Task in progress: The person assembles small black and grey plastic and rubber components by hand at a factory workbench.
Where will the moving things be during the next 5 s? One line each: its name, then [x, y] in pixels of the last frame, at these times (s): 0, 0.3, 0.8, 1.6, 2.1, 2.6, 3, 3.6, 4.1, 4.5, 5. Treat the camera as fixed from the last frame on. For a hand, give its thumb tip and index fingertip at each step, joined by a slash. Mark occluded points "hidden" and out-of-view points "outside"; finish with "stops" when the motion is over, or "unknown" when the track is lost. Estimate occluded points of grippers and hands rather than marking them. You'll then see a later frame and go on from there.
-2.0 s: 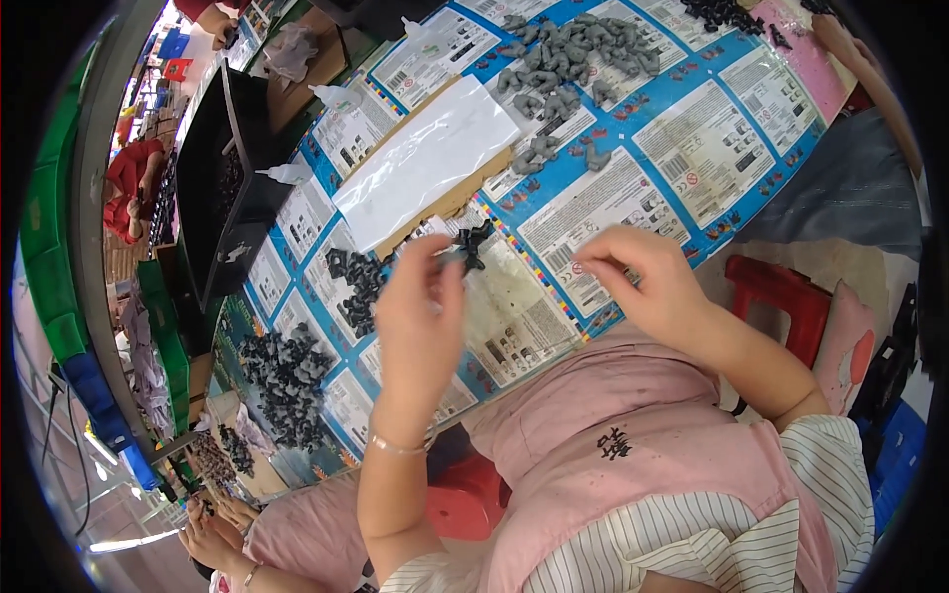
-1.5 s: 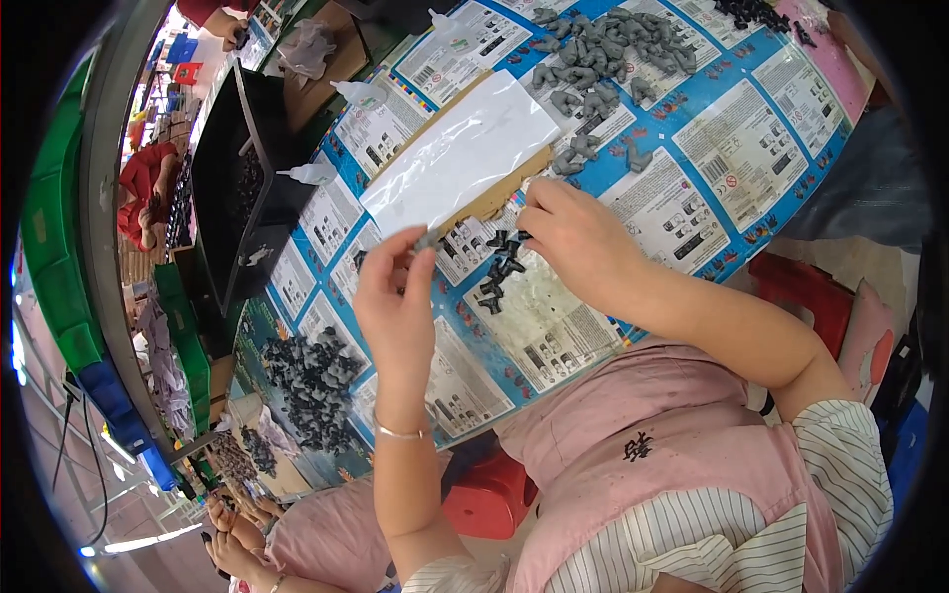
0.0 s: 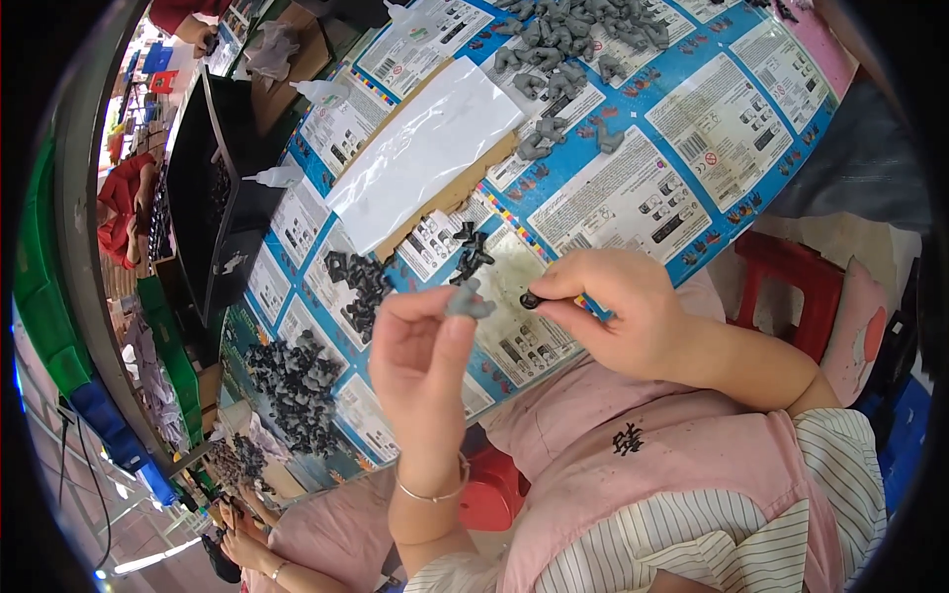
grey plastic toy legs piece: [469, 302] [496, 336] [520, 352] [417, 389] [409, 402] [461, 395] [502, 414] [496, 388] [507, 388] stops
small black toy boot: [531, 299] [520, 332] [543, 347] [438, 395] [430, 412] [487, 401] [519, 413] [503, 395] hidden hidden hidden
small black toy boot: hidden hidden hidden hidden [409, 347] [475, 384] [512, 403] [504, 381] [519, 362] stops
left hand: [458, 309]/[442, 290] [502, 353]/[471, 338] [525, 371]/[499, 365] [406, 398]/[408, 380] [402, 413]/[400, 392] [466, 407]/[444, 395] [499, 427]/[489, 423] [491, 407]/[488, 395] [504, 401]/[497, 387] [503, 407]/[497, 395] [507, 406]/[502, 396]
right hand: [548, 313]/[542, 293] [540, 342]/[538, 331] [554, 368]/[557, 362] [398, 299]/[387, 292] [422, 346]/[412, 335] [497, 387]/[475, 376] [531, 408]/[520, 401] [518, 385]/[510, 377] [530, 383]/[521, 370] stops

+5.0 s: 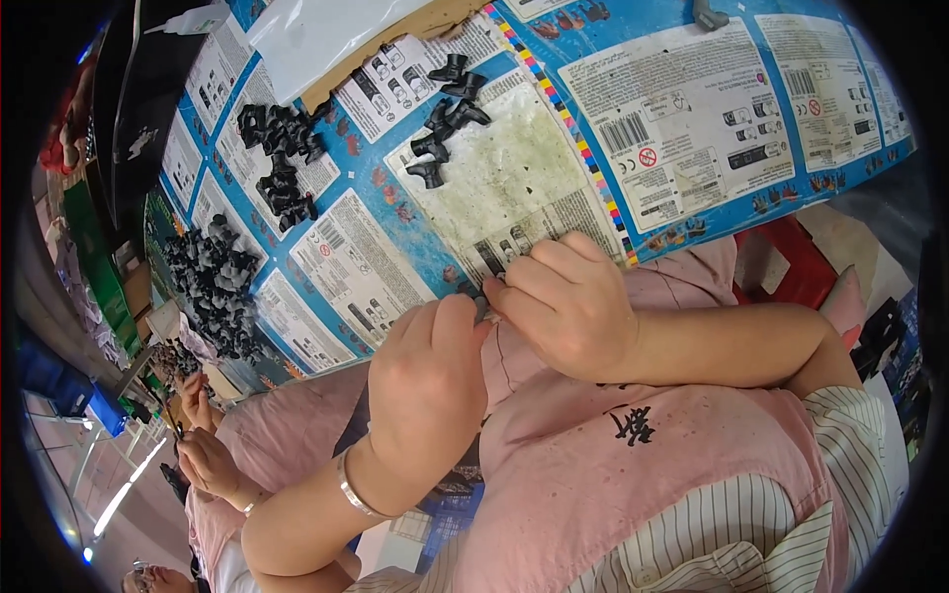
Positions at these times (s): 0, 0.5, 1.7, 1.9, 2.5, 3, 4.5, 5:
grey plastic toy legs piece: outside outside outside [553, 31] [388, 239] [328, 70] [487, 266] [504, 303]
small black toy boot: hidden hidden hidden hidden [466, 116] [523, 151] [534, 261] [538, 296]
left hand: [473, 330]/[468, 318] [466, 314]/[451, 304] outside [563, 13]/outside [395, 241]/[379, 229] [336, 85]/[318, 69] [490, 276]/[449, 239] [519, 310]/[470, 302]
right hand: [505, 300]/[501, 293] [513, 295]/[495, 275] [570, 303]/[557, 295] [579, 300]/[569, 292] [496, 126]/[480, 110] [531, 167]/[519, 139] [560, 277]/[567, 267] [567, 316]/[569, 311]

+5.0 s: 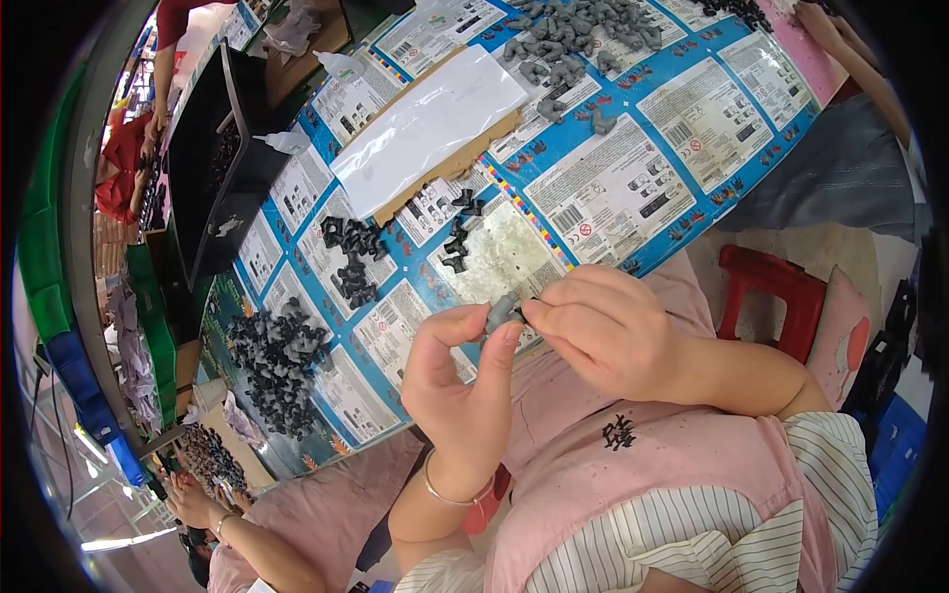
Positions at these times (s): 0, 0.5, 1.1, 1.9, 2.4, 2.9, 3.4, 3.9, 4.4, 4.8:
grey plastic toy legs piece: [501, 313] [505, 316] [500, 354] [437, 342] [463, 345] [510, 344] [526, 358] [538, 372] [556, 398] [559, 388]
small black toy boot: [522, 313] [524, 317] [531, 333] [555, 297] [544, 313] [540, 323] [550, 339] [552, 349] [558, 369] [562, 361]
left hand: [515, 328]/[483, 322] [515, 334]/[481, 320] [514, 365]/[476, 357] [440, 353]/[417, 349] [462, 360]/[440, 348] [519, 360]/[478, 346] [539, 368]/[505, 364] [553, 378]/[528, 381] [562, 399]/[549, 414] [558, 380]/[541, 396]
right hand: [545, 328]/[539, 314] [543, 332]/[539, 312] [542, 354]/[528, 311] [571, 304]/[544, 290] [564, 323]/[538, 305] [558, 337]/[534, 307] [561, 356]/[552, 318] [564, 357]/[551, 324] [573, 361]/[544, 349] [575, 362]/[553, 344]

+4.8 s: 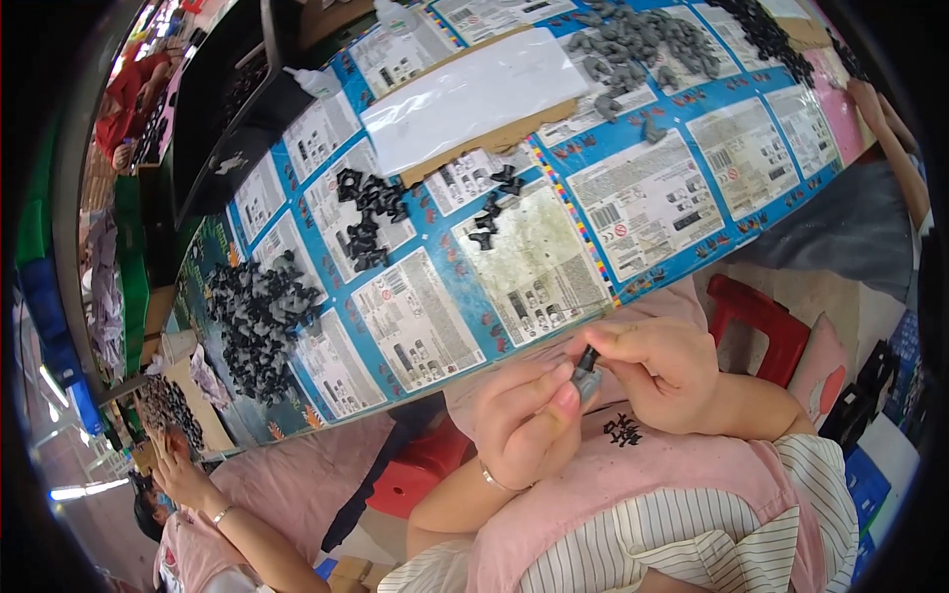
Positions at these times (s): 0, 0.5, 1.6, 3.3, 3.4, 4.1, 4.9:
grey plastic toy legs piece: [584, 384] [392, 323] [425, 342] [508, 338] [508, 339] [498, 356] [466, 331]
small black toy boot: [589, 357] [416, 330] [453, 355] hidden hidden hidden [487, 346]
small black toy boot: hidden hidden [484, 297] [512, 335] [512, 336] [517, 331] [484, 327]
left hand: [578, 376]/[573, 390] [384, 334]/[388, 312] [419, 352]/[413, 329] [495, 356]/[500, 341] [496, 356]/[501, 340] [496, 373]/[478, 363] [461, 340]/[447, 346]
right hand: [597, 360]/[586, 338] [451, 247]/[439, 223] [495, 303]/[475, 286] [523, 346]/[521, 331] [523, 347]/[522, 332] [530, 359]/[530, 345] [535, 350]/[530, 336]

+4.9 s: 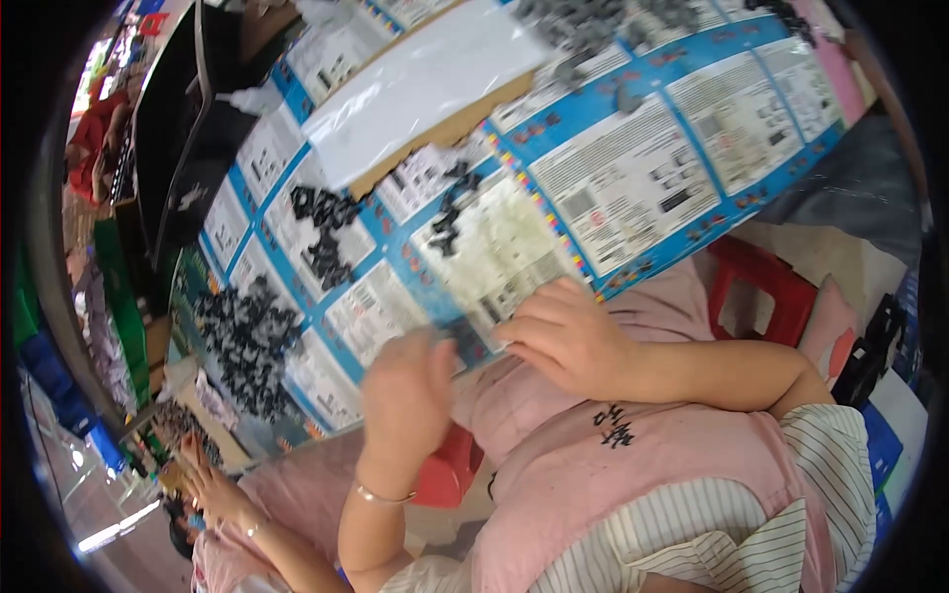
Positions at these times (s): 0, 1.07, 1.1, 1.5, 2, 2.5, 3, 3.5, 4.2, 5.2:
grey plastic toy legs piece: [627, 99] [506, 218] [502, 223] [453, 274] [427, 285] [384, 89] [389, 86] [378, 94] [487, 335] [501, 333]
small black toy boot: hidden hidden hidden hidden hidden [452, 176] [450, 172] [480, 171] [527, 296] [521, 315]
left hand: [439, 346]/[426, 352] [632, 126]/[633, 102] [632, 128]/[635, 103] [457, 293]/[458, 255] [432, 299]/[420, 274] [378, 101]/[374, 85] [386, 100]/[381, 82] [383, 106]/[371, 92] [491, 353]/[445, 322] [513, 345]/[478, 333]
right hand: [515, 351]/[507, 337] [692, 144]/[685, 127] [697, 144]/[690, 128] [566, 170]/[558, 160] [481, 206]/[475, 184] [490, 214]/[482, 198] [486, 203]/[470, 178] [492, 185]/[476, 158] [540, 308]/[529, 275] [554, 354]/[534, 320]

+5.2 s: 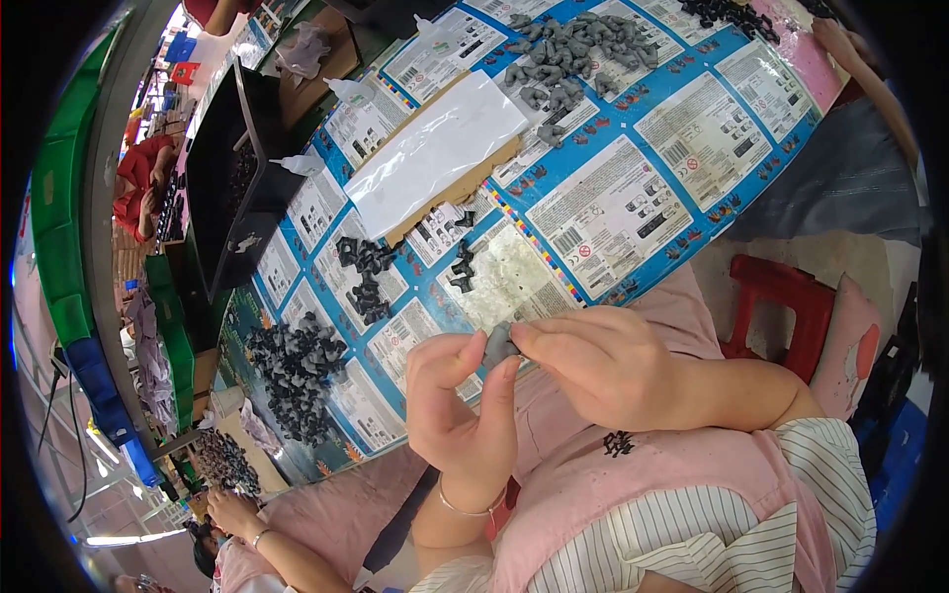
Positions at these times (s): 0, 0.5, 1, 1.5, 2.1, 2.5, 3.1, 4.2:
grey plastic toy legs piece: [498, 344] [434, 346] [409, 356] [441, 366] [491, 377] [493, 376] [495, 370] hidden
small black toy boot: [516, 332] [463, 347] [434, 358] [464, 372] [502, 385] [501, 381] hidden hidden
small black toy boot: hidden hidden [382, 246] [481, 343] [497, 364] [494, 364] [493, 365] hidden
left hand: [512, 357]/[481, 345] [440, 359]/[426, 340] [411, 365]/[404, 347] [442, 375]/[430, 357] [492, 391]/[482, 375] [490, 391]/[486, 375] [494, 390]/[495, 380] [291, 377]/[278, 371]
right hand: [545, 363]/[522, 332] [494, 342]/[479, 325] [404, 267]/[399, 262] [497, 350]/[484, 338] [517, 374]/[510, 359] [517, 375]/[509, 362] [519, 380]/[511, 366] [534, 314]/[526, 309]

